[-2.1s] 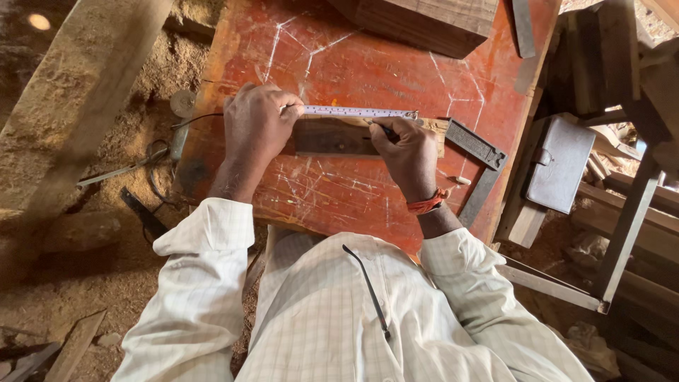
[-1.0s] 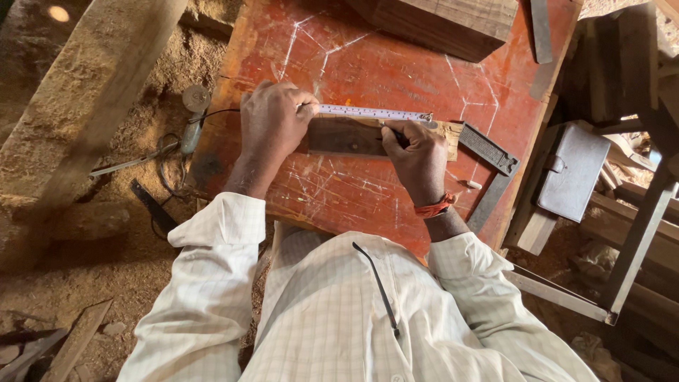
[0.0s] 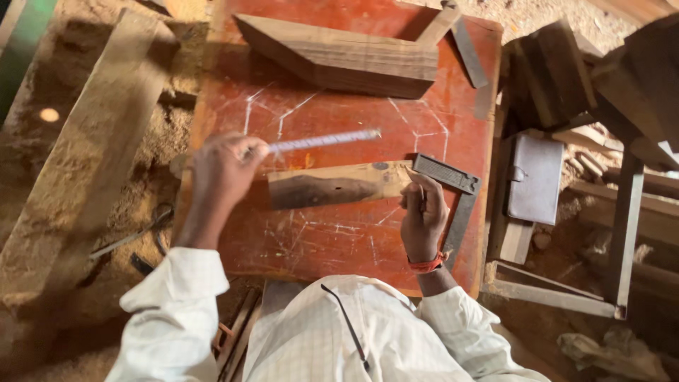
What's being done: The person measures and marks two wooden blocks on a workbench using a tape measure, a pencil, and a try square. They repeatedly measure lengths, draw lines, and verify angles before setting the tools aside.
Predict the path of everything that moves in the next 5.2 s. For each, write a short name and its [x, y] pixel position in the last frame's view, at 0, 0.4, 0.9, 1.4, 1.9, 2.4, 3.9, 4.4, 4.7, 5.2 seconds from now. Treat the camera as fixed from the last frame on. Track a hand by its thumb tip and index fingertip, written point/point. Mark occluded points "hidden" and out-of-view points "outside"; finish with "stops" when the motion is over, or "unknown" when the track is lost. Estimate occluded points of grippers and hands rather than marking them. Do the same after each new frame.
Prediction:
white tape measure: [292, 145] [325, 39] [339, 43] [338, 40] [339, 42] [338, 43] [327, 37] [325, 38] [325, 39] [334, 40]
short pencil: [383, 186] [403, 182] [400, 183] [399, 184] [399, 184] [396, 182] [415, 32] [414, 31] [413, 31] [421, 27]
left hand: [264, 148]/[261, 148] [302, 37]/[297, 35] [312, 40]/[311, 35] [310, 34]/[312, 37] [312, 38]/[312, 36] [313, 36]/[315, 38] [302, 32]/[299, 29] [304, 35]/[300, 34] stops
right hand: [413, 186]/[411, 177] [391, 187]/[390, 174] [392, 188]/[390, 169] [392, 192]/[388, 174] [393, 190]/[387, 171] [390, 191]/[385, 172] [414, 43]/[410, 45] [414, 43]/[410, 44] [413, 44]/[409, 44] [429, 48]/[416, 36]

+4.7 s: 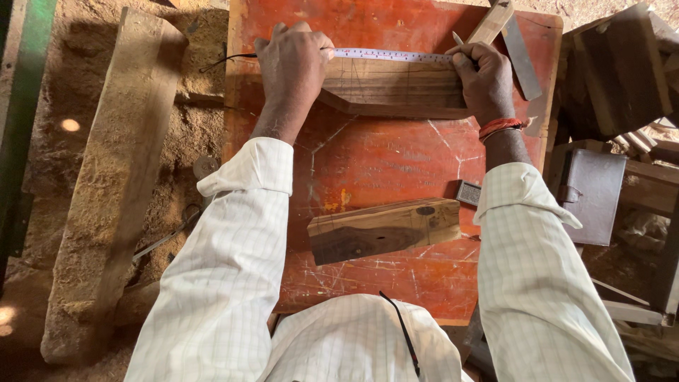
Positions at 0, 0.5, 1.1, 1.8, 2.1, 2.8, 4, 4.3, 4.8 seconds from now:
short pencil: [459, 41] [470, 37] [470, 34] [472, 36] [473, 34] stops
right hand: [458, 57]/[453, 56] [477, 61]/[463, 47] [467, 54]/[459, 44] stops

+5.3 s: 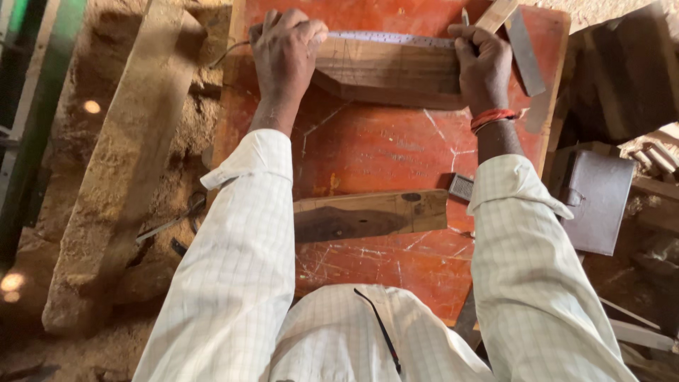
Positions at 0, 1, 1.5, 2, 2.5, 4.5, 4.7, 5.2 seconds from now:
white tape measure: [354, 36] [356, 34] [340, 34] [306, 20] [304, 20] [305, 34] [306, 132] [312, 206]
short pencil: [465, 19] [464, 18] [452, 18] hidden hidden hidden [420, 108] [417, 172]
left hand: [322, 32]/[321, 29] [322, 31]/[321, 28] [304, 29]/[305, 22] unknown
right hand: [460, 39]/[453, 29] [459, 38]/[452, 29] [447, 33]/[444, 25] [409, 27]/[405, 21] [406, 22]/[402, 16] [412, 24]/[418, 17] [433, 130]/[427, 119] [412, 194]/[408, 185]

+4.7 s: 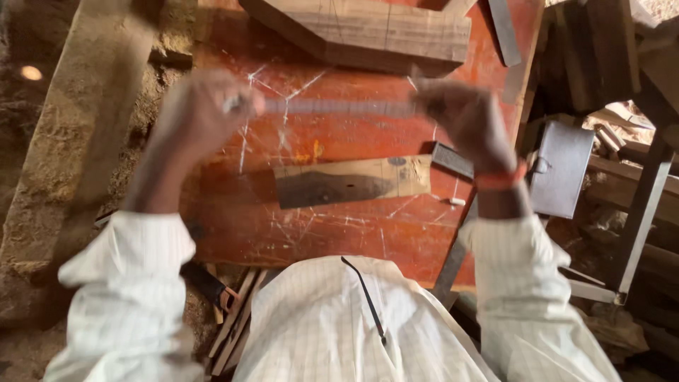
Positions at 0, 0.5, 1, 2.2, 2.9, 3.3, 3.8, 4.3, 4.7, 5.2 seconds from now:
white tape measure: [297, 106] [304, 181] [307, 190] [306, 160] [307, 164] [308, 161] [307, 162] [302, 162] [296, 164] [296, 164]
short pencil: [414, 83] [412, 148] [414, 162] [398, 130] [439, 162] [484, 148] [477, 147] [411, 166] [368, 179] [366, 178]
left hand: [254, 111]/[250, 109] [268, 191]/[263, 189] [278, 196]/[272, 191] [277, 171]/[273, 164] stops
right hand: [426, 105]/[420, 94] [405, 171]/[402, 162] [405, 182]/[402, 171] [393, 150]/[388, 140] [456, 167]/[452, 153] [495, 157]/[498, 149] [489, 158]/[490, 153] [383, 182]/[381, 174] [353, 176]/[356, 171] [351, 175]/[354, 171]

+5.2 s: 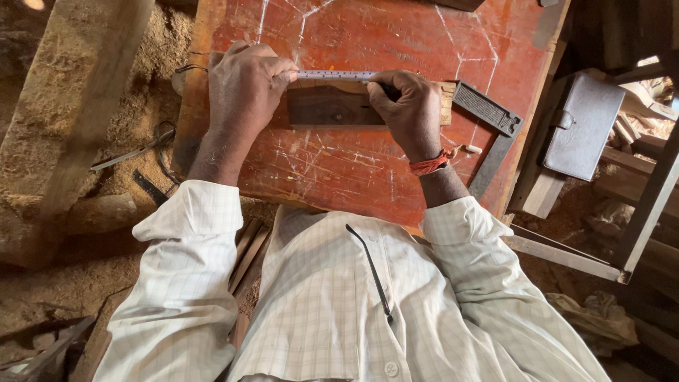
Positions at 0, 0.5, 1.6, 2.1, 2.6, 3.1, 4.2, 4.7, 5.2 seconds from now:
white tape measure: [315, 74] [314, 75] hidden hidden [268, 65] stops
short pencil: [388, 90] [387, 91] hidden hidden [409, 140] [406, 147] [400, 137] [398, 139] [420, 136]
metal try square: [504, 136] [504, 136] [506, 143] [476, 88] [380, 91] [380, 92] [380, 95] [378, 97] [380, 79]
left hand: [294, 75]/[293, 70] [295, 77]/[292, 72] [270, 85]/[253, 49] [306, 18]/outside [351, 36]/[342, 18] [358, 40]/[343, 27] [356, 43]/[335, 37] [358, 36]/[331, 44] [379, 19]/[335, 22]
right hand: [373, 85]/[376, 83] [372, 86]/[376, 85] [488, 176]/[494, 181] [448, 146]/[468, 128] [382, 158]/[395, 137] [389, 167]/[395, 146] [402, 150]/[402, 144] [400, 151]/[401, 147] [420, 153]/[416, 146]

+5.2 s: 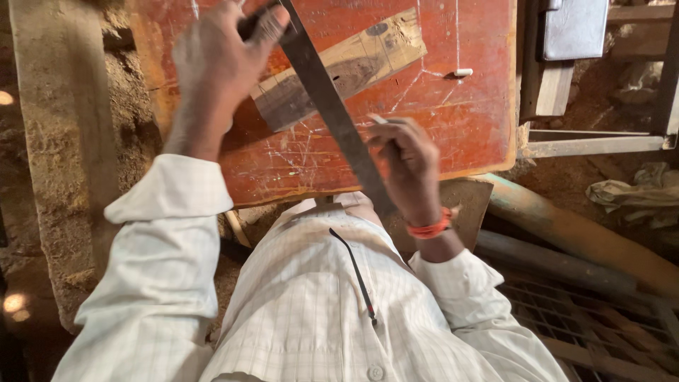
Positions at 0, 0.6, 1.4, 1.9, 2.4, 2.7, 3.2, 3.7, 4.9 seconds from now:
short pencil: [380, 121] [355, 14] [355, 144] hidden hidden hidden [370, 118] [349, 122] hidden
metal try square: [313, 80] [72, 63] [271, 79] [281, 99] [282, 104] [281, 106] [278, 104] [281, 105] [264, 104]
small two-tone wooden block: [342, 69] [330, 78] [324, 86] [324, 86] [325, 101] [325, 100] [323, 102] stops
left hand: [282, 17]/[245, 37] [70, 137]/[104, 117] [282, 184]/[280, 156] [325, 186]/[321, 135] [332, 187]/[324, 132] [329, 185]/[326, 134] [328, 183]/[325, 133] [328, 185]/[324, 134] [324, 187]/[316, 140]
right hand: [387, 138]/[379, 134] [354, 92]/[353, 22] [357, 162]/[343, 149] [351, 143]/[337, 152] [350, 143]/[336, 155] [347, 144]/[335, 157] [367, 128]/[354, 128] [356, 129]/[353, 119] [327, 129]/[330, 122]

